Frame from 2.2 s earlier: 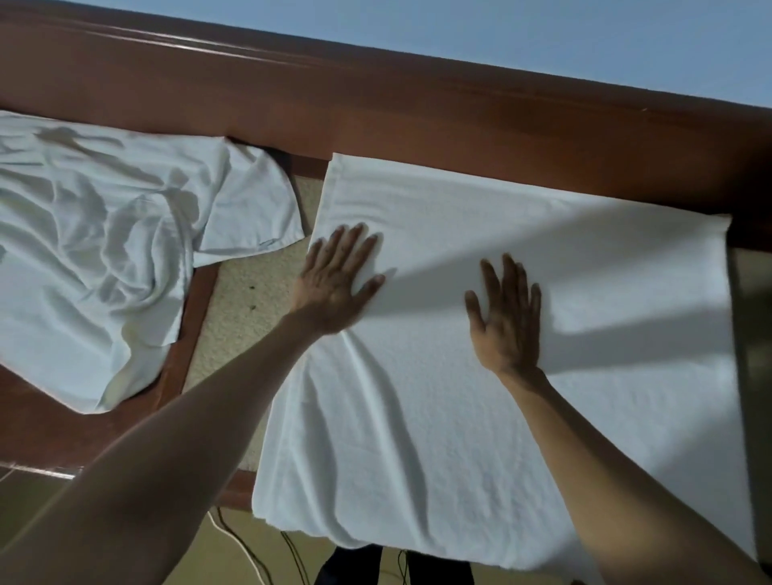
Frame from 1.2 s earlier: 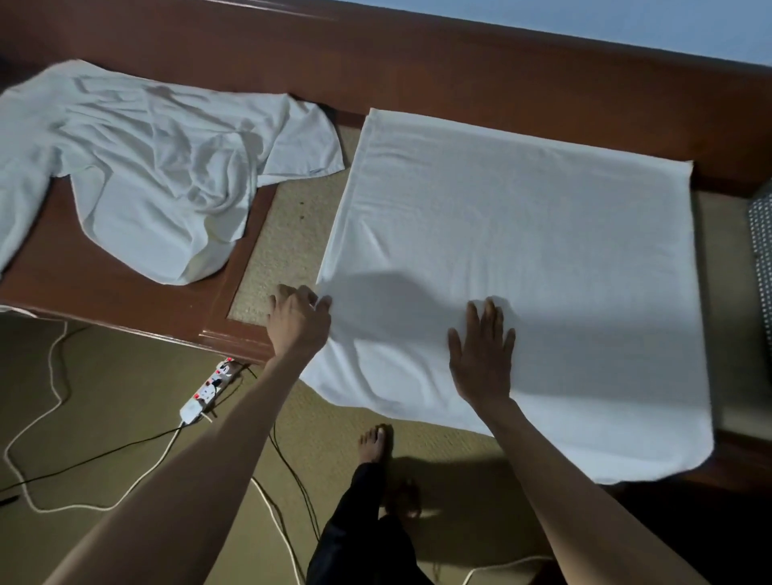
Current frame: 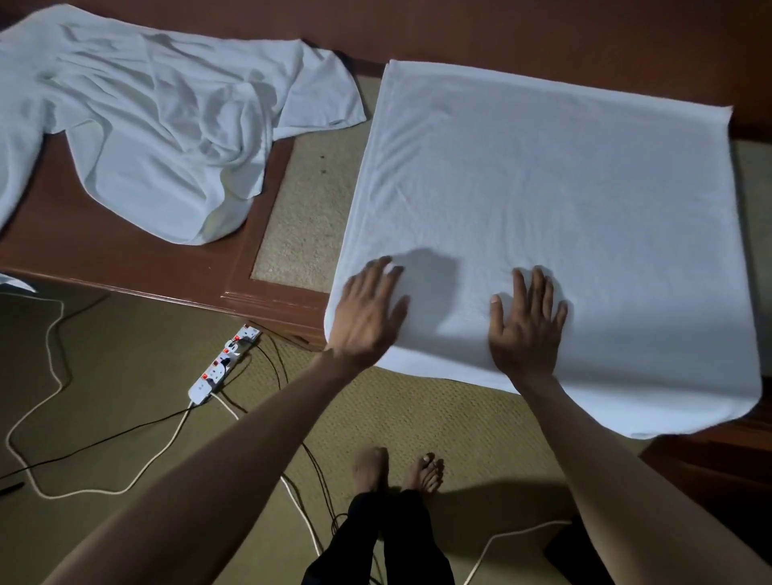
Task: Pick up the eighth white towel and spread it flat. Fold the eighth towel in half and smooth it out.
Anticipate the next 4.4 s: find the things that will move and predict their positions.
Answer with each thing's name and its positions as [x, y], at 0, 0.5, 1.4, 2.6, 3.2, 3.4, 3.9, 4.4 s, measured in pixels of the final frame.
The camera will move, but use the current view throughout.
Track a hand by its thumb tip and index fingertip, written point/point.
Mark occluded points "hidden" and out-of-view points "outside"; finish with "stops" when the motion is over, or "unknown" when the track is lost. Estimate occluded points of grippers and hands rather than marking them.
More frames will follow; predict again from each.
white towel with gold hotel lettering: [549, 229] [549, 229] [549, 229] [549, 252] [585, 266] [605, 277] [548, 254] [539, 239]
left hand: [406, 296]/[397, 270] [390, 263]/[370, 227] [471, 268]/[471, 232] [724, 370]/[716, 325] [724, 371]/[714, 327] [728, 371]/[716, 327] [728, 373]/[715, 329] [585, 363]/[572, 385]
right hand: [502, 300]/[524, 275] [503, 299]/[524, 274] [511, 314]/[522, 281] [661, 431]/[665, 424] [677, 489]/[692, 467] [710, 473]/[692, 465] [679, 469]/[670, 477] [656, 415]/[611, 407]

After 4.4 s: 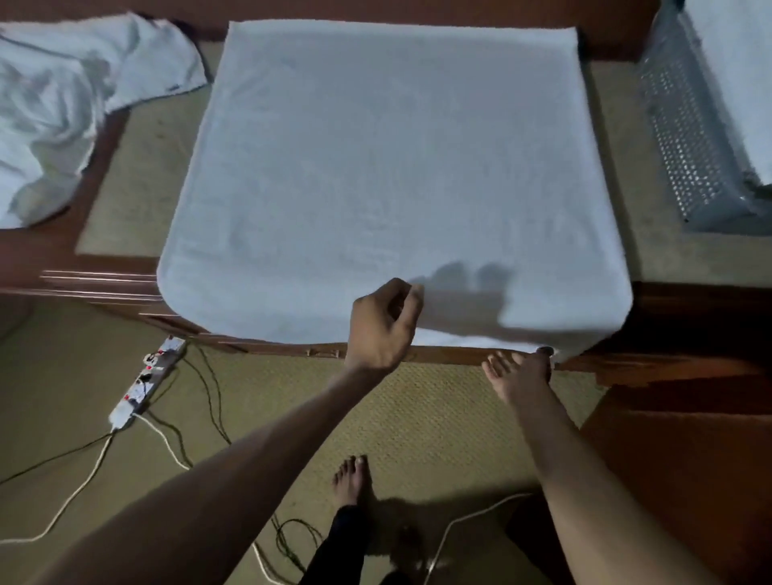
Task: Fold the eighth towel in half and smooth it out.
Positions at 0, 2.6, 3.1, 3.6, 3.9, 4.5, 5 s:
white towel with gold hotel lettering: [398, 181] [392, 137] stops
left hand: [417, 282]/[415, 311] [234, 142]/[221, 141] [427, 182]/[421, 144] [433, 176]/[425, 140] [428, 178]/[422, 141] [255, 153]/[240, 120] [301, 67]/[289, 54]
right hand: [544, 344]/[508, 348] [559, 118]/[550, 128] [465, 190]/[471, 162] [557, 148]/[588, 134] [467, 167]/[476, 150] [462, 164]/[474, 145] [466, 88]/[477, 72]

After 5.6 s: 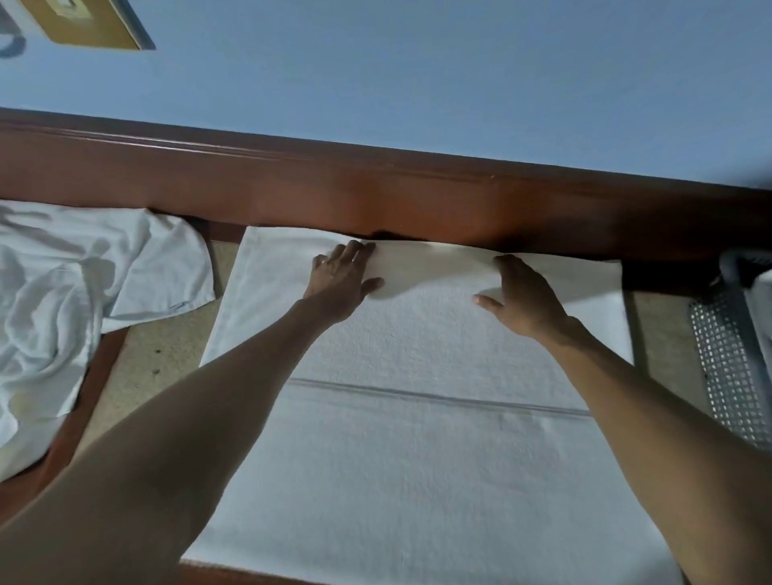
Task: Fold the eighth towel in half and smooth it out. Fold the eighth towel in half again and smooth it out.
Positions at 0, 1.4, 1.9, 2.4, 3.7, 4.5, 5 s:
white towel with gold hotel lettering: [428, 392] [424, 461] [412, 517] [407, 496] [401, 491] stops
left hand: [379, 279]/[367, 247] [276, 398]/[237, 371] [209, 561]/[202, 553] [218, 581]/[214, 566] [487, 438]/[480, 390] [488, 440]/[479, 392] [457, 444]/[452, 395]
right hand: [475, 297]/[500, 264] [565, 417]/[612, 416] outside outside [547, 465]/[545, 416] [605, 519]/[614, 468] [490, 445]/[516, 414]

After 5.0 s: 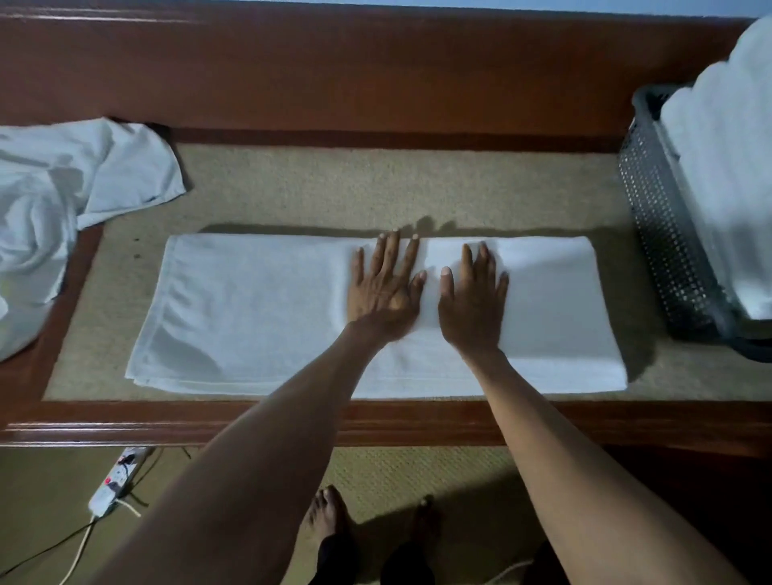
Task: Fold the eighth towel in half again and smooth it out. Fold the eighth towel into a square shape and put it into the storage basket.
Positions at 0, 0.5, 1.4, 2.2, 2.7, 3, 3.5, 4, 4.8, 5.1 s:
white towel with gold hotel lettering: [376, 314] [376, 314] [374, 316] [484, 304] [476, 313] [491, 314] [495, 311] [434, 262] [432, 255] [432, 255]
left hand: [420, 272]/[411, 235] [245, 282]/[224, 245] [188, 255]/[174, 269] [579, 254]/[525, 230] [470, 252]/[453, 241] [460, 278]/[397, 282] [458, 353]/[450, 314] [380, 193]/[389, 155] [412, 181]/[396, 150] [424, 245]/[410, 208]
right hand: [449, 271]/[471, 250] [440, 271]/[468, 249] [355, 316]/[386, 279] [608, 276]/[579, 291] [575, 322]/[590, 307] [595, 329]/[617, 314] [529, 263]/[531, 234] [475, 182]/[482, 156] [436, 179]/[446, 152] [450, 236]/[459, 203]

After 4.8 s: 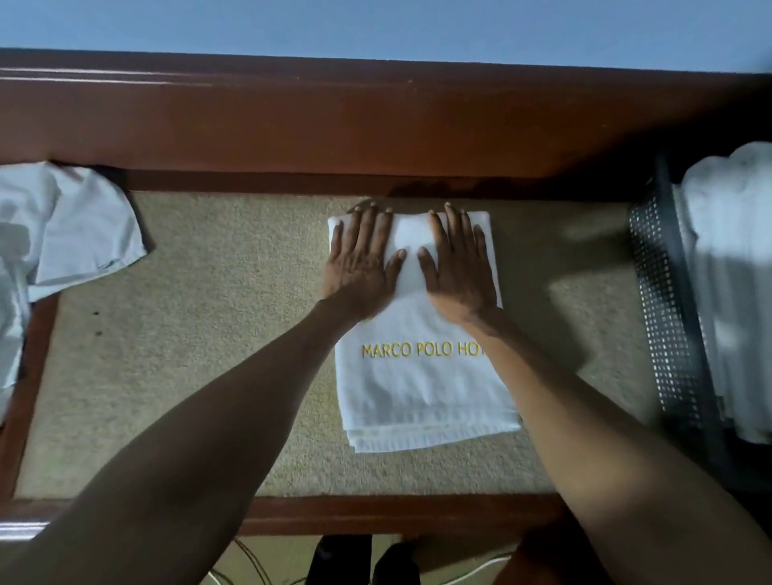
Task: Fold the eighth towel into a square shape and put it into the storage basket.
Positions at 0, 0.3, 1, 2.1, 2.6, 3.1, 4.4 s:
white towel with gold hotel lettering: [419, 326] [419, 326] [419, 326] [530, 294] outside outside hidden
left hand: [397, 251]/[380, 211] [409, 333]/[394, 289] [348, 369]/[337, 345] [469, 172]/[437, 179] outside outside unknown
right hand: [424, 249]/[437, 214] [437, 319]/[449, 279] [512, 375]/[506, 367] [649, 186]/[653, 187] unknown

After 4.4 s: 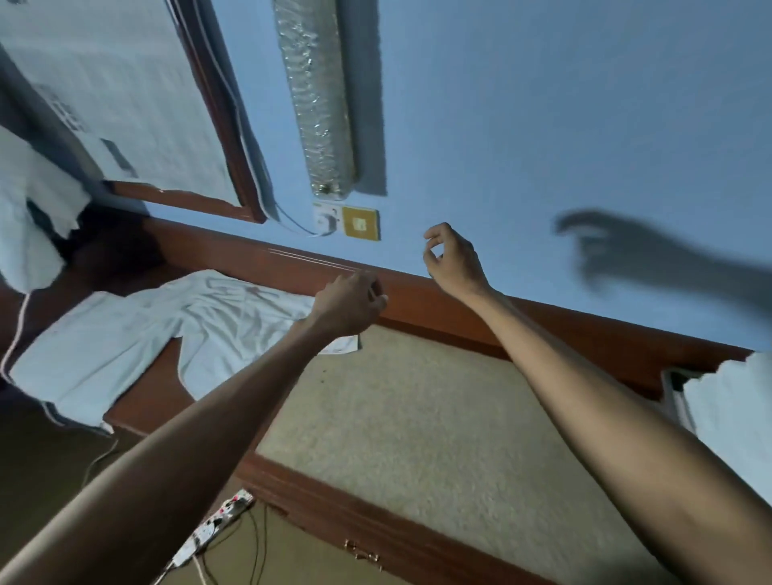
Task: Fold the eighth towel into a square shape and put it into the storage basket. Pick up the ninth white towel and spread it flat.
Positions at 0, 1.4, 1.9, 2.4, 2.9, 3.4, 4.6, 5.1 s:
crumpled white towel: [205, 326] [205, 326] [206, 326] [184, 303] [232, 287] [403, 321] [450, 341] [484, 340]
left hand: [384, 299]/[378, 301] [107, 347]/[104, 348] [142, 369]/[139, 363] [137, 304]/[137, 305] [217, 234]/[219, 231] [372, 168]/[364, 186] [479, 178]/[467, 195] [493, 212]/[469, 219]
right hand: [429, 251]/[428, 241] [174, 332]/[192, 334] [170, 375]/[185, 363] [207, 296]/[209, 305] [262, 198]/[267, 216] [524, 150]/[515, 183] [525, 165]/[526, 183] [667, 120]/[648, 141]

